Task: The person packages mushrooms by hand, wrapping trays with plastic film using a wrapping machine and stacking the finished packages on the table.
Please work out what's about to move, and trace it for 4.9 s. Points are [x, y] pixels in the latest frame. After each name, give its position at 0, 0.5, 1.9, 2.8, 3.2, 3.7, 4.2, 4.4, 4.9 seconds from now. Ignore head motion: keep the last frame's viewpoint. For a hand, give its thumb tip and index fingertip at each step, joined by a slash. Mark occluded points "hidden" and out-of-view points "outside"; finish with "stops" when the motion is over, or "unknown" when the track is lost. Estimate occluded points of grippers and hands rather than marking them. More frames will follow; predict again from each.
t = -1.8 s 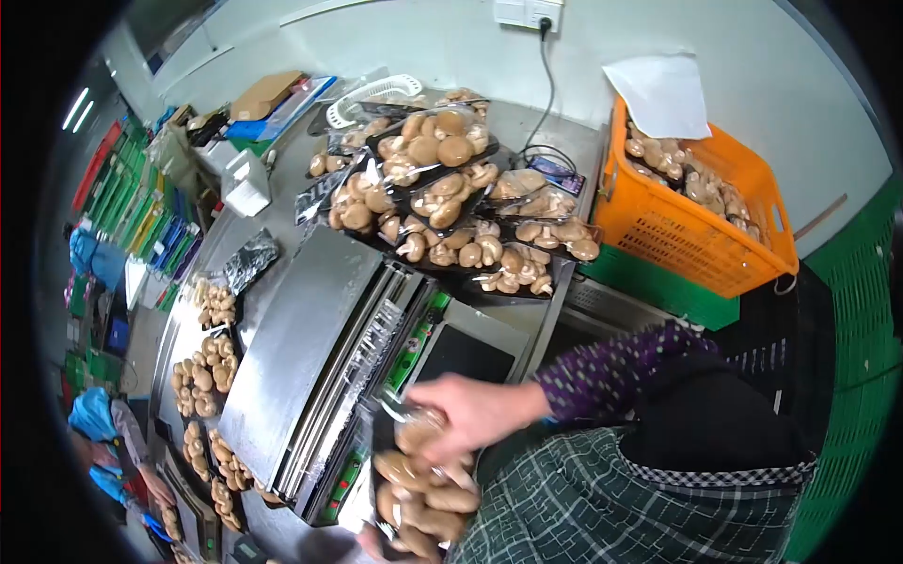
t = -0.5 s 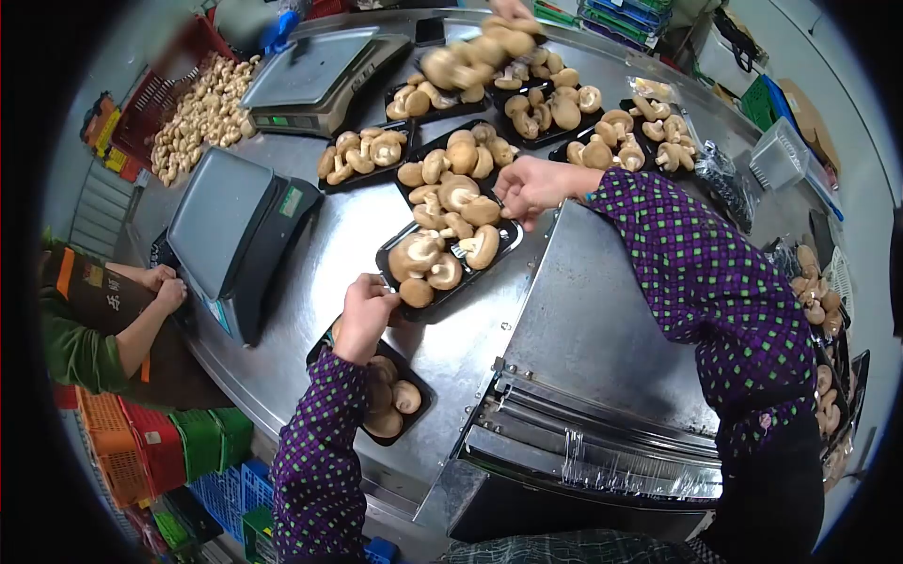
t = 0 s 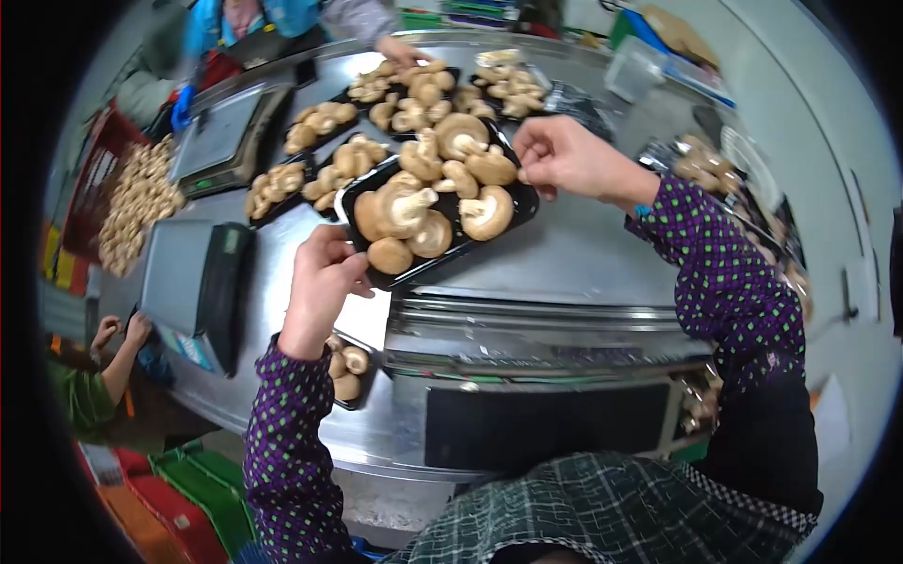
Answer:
black tray of mushrooms: [435, 200] [593, 260] [628, 463] [525, 476] [576, 550] [790, 232] hidden hidden hidden
black tray of mushrooms: [346, 371] [346, 371] [346, 371] [346, 371] [346, 371] [346, 371] [346, 371] [330, 352] [294, 370]
clear plastic wrapping film: [543, 352] [543, 352] [569, 379] [555, 292] stops
left hand: [363, 258]/[359, 238] [490, 275]/[478, 267] [547, 448]/[546, 431] [484, 503]/[477, 495] [628, 541]/[630, 509] [592, 441]/[594, 430] [284, 379]/[277, 373] [273, 341]/[271, 330] [256, 386]/[252, 373]
right hand: [524, 180]/[520, 168] [686, 291]/[689, 292] [669, 463]/[705, 414] [578, 465]/[566, 471] [590, 515]/[579, 500] [813, 284]/[824, 260] [710, 212]/[712, 191] [345, 401]/[349, 371] [307, 380]/[329, 351]

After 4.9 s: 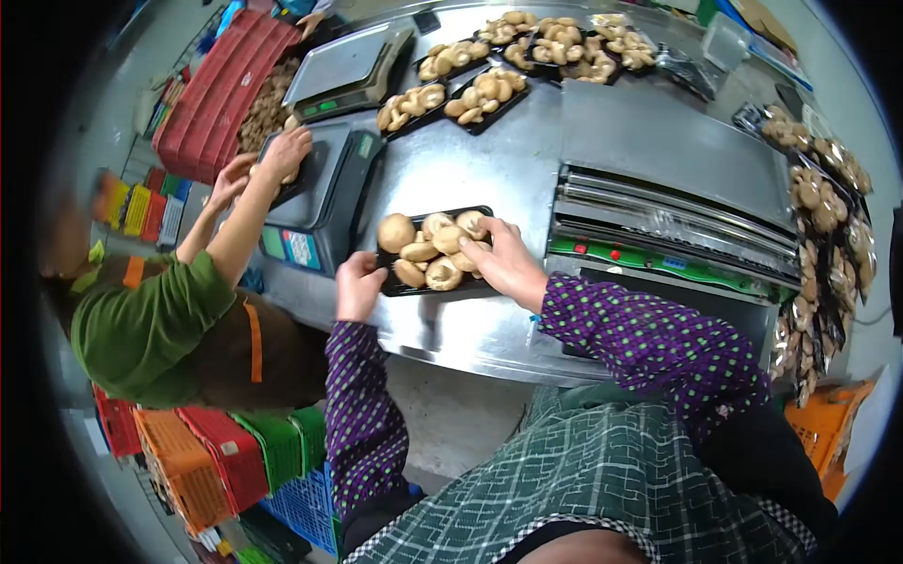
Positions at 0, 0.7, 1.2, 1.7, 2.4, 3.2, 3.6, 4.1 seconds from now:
black tray of mushrooms: [435, 251] [717, 165] [732, 165] [725, 163] [710, 331] [668, 386] [746, 411] [893, 225]
clear plastic wrapping film: [663, 230] [663, 230] [676, 245] [672, 144] [694, 310] [769, 253] stops
left hand: [383, 270]/[380, 258] [660, 155]/[653, 150] [663, 219]/[646, 236] [675, 104]/[667, 103] [660, 304]/[653, 312] [671, 374]/[664, 373] [770, 385]/[758, 420] [774, 323]/[766, 334]
right hand: [466, 243]/[485, 225] [768, 159]/[759, 162] [789, 255]/[788, 275] [746, 140]/[743, 143] [768, 326]/[770, 312] [690, 402]/[678, 393] [782, 398]/[769, 387] [886, 249]/[889, 248]

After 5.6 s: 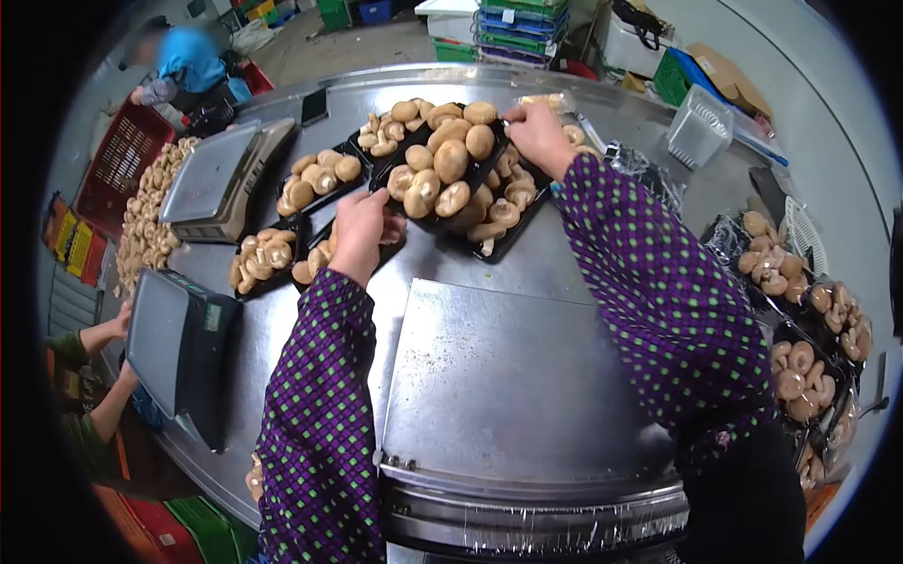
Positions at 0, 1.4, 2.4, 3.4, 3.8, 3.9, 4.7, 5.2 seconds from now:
black tray of mushrooms: [442, 166] [752, 559] outside outside outside [809, 519] hidden hidden
black tray of mushrooms: [257, 477] [257, 477] [257, 477] [257, 477] [257, 477] [257, 477] [257, 477] [275, 549]
clear plastic wrapping film: [550, 533] [655, 514] [557, 526] [591, 424] stops

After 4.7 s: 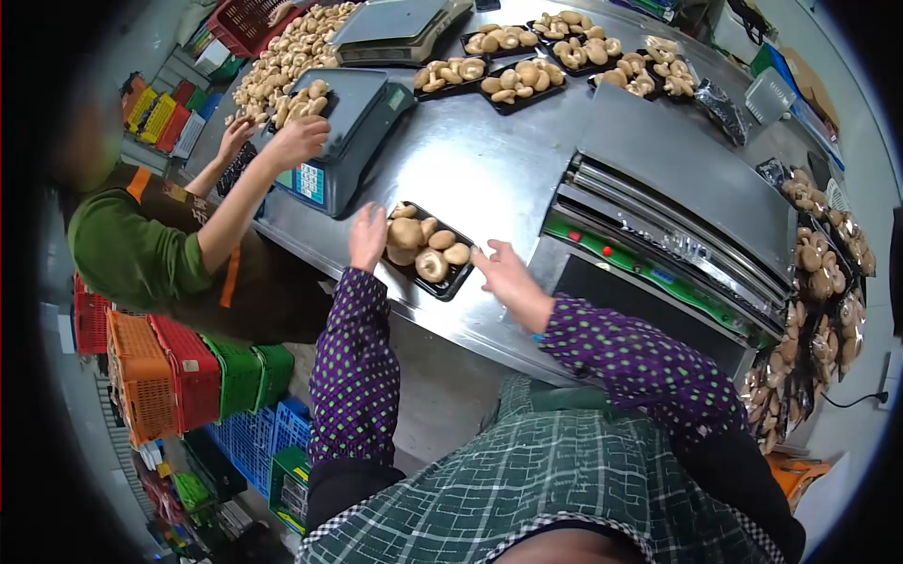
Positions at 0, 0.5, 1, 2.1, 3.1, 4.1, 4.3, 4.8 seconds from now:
black tray of mushrooms: [426, 250] [457, 212] [741, 193] [725, 199] [714, 336] [758, 514] [781, 488] hidden
clear plastic wrapping film: [670, 254] [670, 254] [670, 254] [689, 172] [655, 287] [683, 254] stops
left hand: [381, 210]/[373, 206] [390, 172]/[397, 172] [718, 162]/[695, 154] [698, 141]/[693, 142] [602, 289]/[598, 299] [750, 456]/[740, 484] [743, 428]/[738, 459] [666, 307]/[665, 315]
right hand: [473, 249]/[490, 245] [507, 215]/[523, 198] [783, 188]/[774, 190] [762, 189]/[760, 194] [738, 363]/[732, 366] [685, 440]/[660, 434] [745, 454]/[744, 432] [874, 349]/[864, 330]

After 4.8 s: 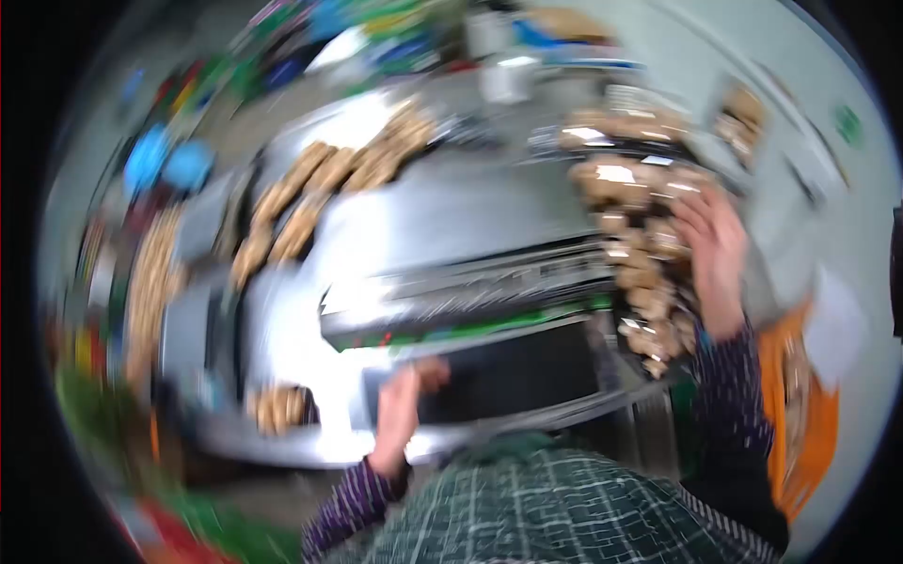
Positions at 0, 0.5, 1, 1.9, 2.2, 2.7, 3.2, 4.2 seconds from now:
black tray of mushrooms: [281, 407] [282, 416] [272, 388] [453, 222] [453, 222] [453, 222] [453, 248] [484, 448]
clear plastic wrapping film: [480, 287] [480, 287] [480, 287] [480, 287] [465, 300] [445, 185] [451, 244] [490, 423]
left hand: [407, 373]/[433, 372] [249, 401]/[245, 401] [230, 388]/[243, 388] [378, 251]/[366, 254] [391, 301]/[375, 315] [371, 169]/[377, 178] [375, 246]/[386, 262] [366, 443]/[363, 448]
right hand: [717, 200]/[692, 195] [298, 408]/[313, 393] [278, 383]/[292, 354] [540, 225]/[555, 220] [564, 271]/[575, 269] [510, 139]/[504, 144] [510, 201]/[512, 198] [582, 419]/[583, 430]

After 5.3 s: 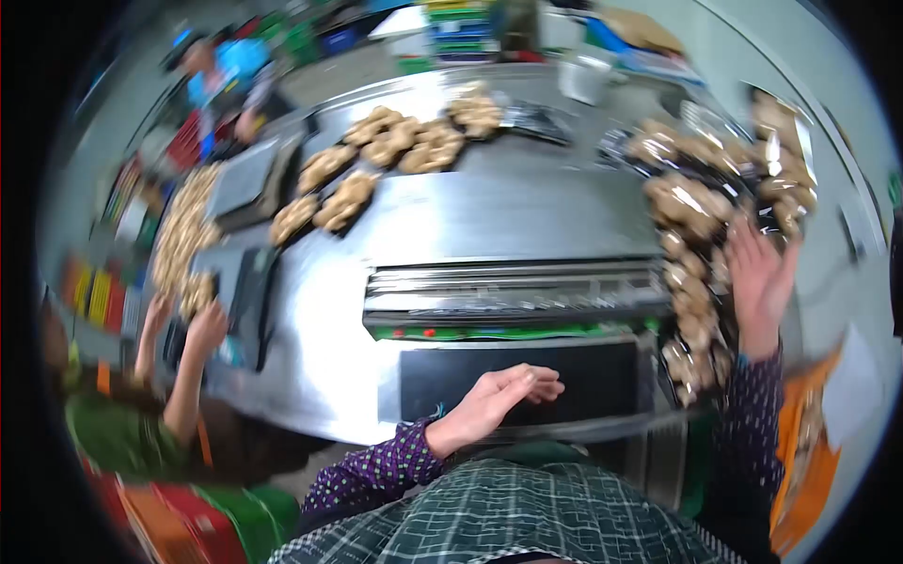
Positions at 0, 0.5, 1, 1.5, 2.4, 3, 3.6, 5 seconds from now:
black tray of mushrooms: [346, 200] [346, 200] [347, 200] [340, 172] [512, 220] [512, 220] [519, 380] [673, 480]
clear plastic wrapping film: [515, 299] [515, 299] [515, 299] [515, 299] [523, 302] [503, 199] [526, 361] [529, 287]
left hand: [522, 368]/[549, 371] [315, 260]/[319, 259] [329, 231]/[329, 230] [314, 216]/[314, 206] [424, 287]/[399, 301] [444, 156]/[447, 164] [428, 354]/[446, 359] [598, 429]/[616, 454]
right hand: [776, 238]/[746, 224] [382, 148]/[388, 156] [351, 169]/[367, 174] [360, 117]/[370, 133] [618, 276]/[640, 287] [562, 151]/[559, 160] [602, 345]/[599, 333] [639, 447]/[629, 432]

